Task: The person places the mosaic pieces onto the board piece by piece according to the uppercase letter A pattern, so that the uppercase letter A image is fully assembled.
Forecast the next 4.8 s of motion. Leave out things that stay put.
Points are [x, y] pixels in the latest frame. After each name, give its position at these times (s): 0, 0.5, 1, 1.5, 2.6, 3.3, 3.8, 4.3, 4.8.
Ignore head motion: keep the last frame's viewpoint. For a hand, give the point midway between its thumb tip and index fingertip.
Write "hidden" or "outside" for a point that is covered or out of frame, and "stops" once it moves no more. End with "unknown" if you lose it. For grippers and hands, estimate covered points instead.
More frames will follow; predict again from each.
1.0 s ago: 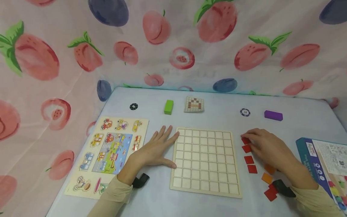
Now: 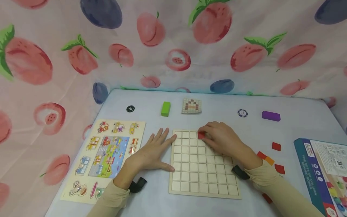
red square tile: [277, 146] [277, 146] [276, 146] [276, 146] [218, 141] [209, 142] stops
red square tile: [244, 150] [244, 150] [244, 150] [244, 150] hidden hidden [244, 149] [244, 148] [221, 151]
right hand: [202, 136] [201, 136] [237, 142] [280, 152] [219, 142] [217, 144] [244, 150] [242, 150] [222, 152]

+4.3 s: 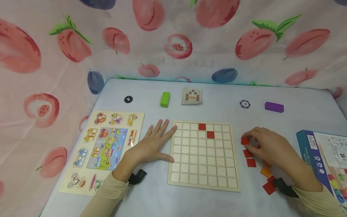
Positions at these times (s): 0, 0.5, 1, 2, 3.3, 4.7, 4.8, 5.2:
red square tile: [245, 140] [222, 144] stops
red square tile: [248, 154] hidden hidden [247, 148] [220, 152] stops
red square tile: [251, 163] [251, 163] [251, 163] [251, 163] [251, 163] [221, 161] stops
right hand: [244, 143] [223, 146] [228, 145] [245, 151] [246, 149] [221, 164] [220, 164] [230, 163]

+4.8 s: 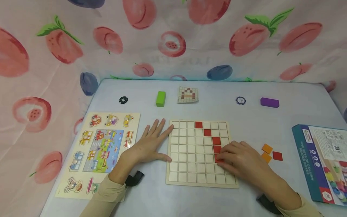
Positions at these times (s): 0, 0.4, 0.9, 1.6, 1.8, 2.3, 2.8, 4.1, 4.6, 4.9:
red square tile: hidden hidden [248, 159] [211, 134] [196, 133] [191, 133] stops
red square tile: [278, 156] [278, 156] [278, 156] [278, 156] [278, 156] [278, 156] hidden [196, 140] [183, 139] [184, 140]
right hand: [218, 162] [227, 160] [245, 161] [211, 136] [197, 134] [196, 134] [244, 151] [198, 142] [183, 141] [189, 143]

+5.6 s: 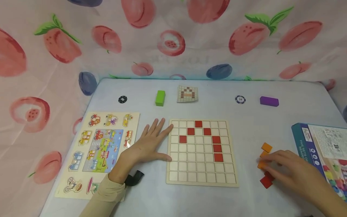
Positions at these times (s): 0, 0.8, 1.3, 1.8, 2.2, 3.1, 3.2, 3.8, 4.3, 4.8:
red square tile: [269, 175] [281, 172] [223, 154] [185, 149] stops
red square tile: [266, 182] [266, 182] [266, 182] [266, 182] [266, 182] [266, 182] [266, 182] [253, 177] [194, 158] [182, 157]
right hand: [260, 167] [279, 174] [223, 155] [186, 149] [184, 150] [234, 171] [246, 177] [251, 181] [195, 161] [182, 159]

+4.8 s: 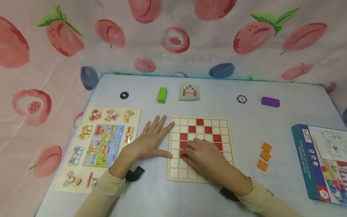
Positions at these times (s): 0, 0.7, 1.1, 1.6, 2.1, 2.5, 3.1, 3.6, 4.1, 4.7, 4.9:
orange square tile: [267, 147] [267, 147] [269, 147] [272, 146] [207, 148] [192, 147] stops
orange square tile: [266, 156] [266, 156] [266, 156] [266, 156] [266, 156] [266, 156] [271, 157] [276, 158] [241, 148] [200, 146] [200, 146]
right hand: [183, 156] [213, 157] [261, 152] [265, 148] [206, 148] [192, 148] [234, 152] [272, 160] [239, 150] [202, 148] [201, 148]

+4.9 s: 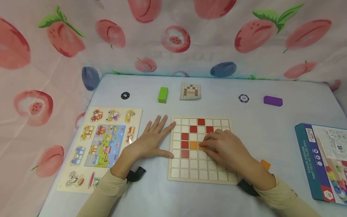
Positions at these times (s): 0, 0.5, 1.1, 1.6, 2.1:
orange square tile: [266, 165] [266, 163] [266, 162] [231, 149] [210, 146]
right hand: [203, 148] [224, 151] [264, 164] [230, 150] [210, 148]

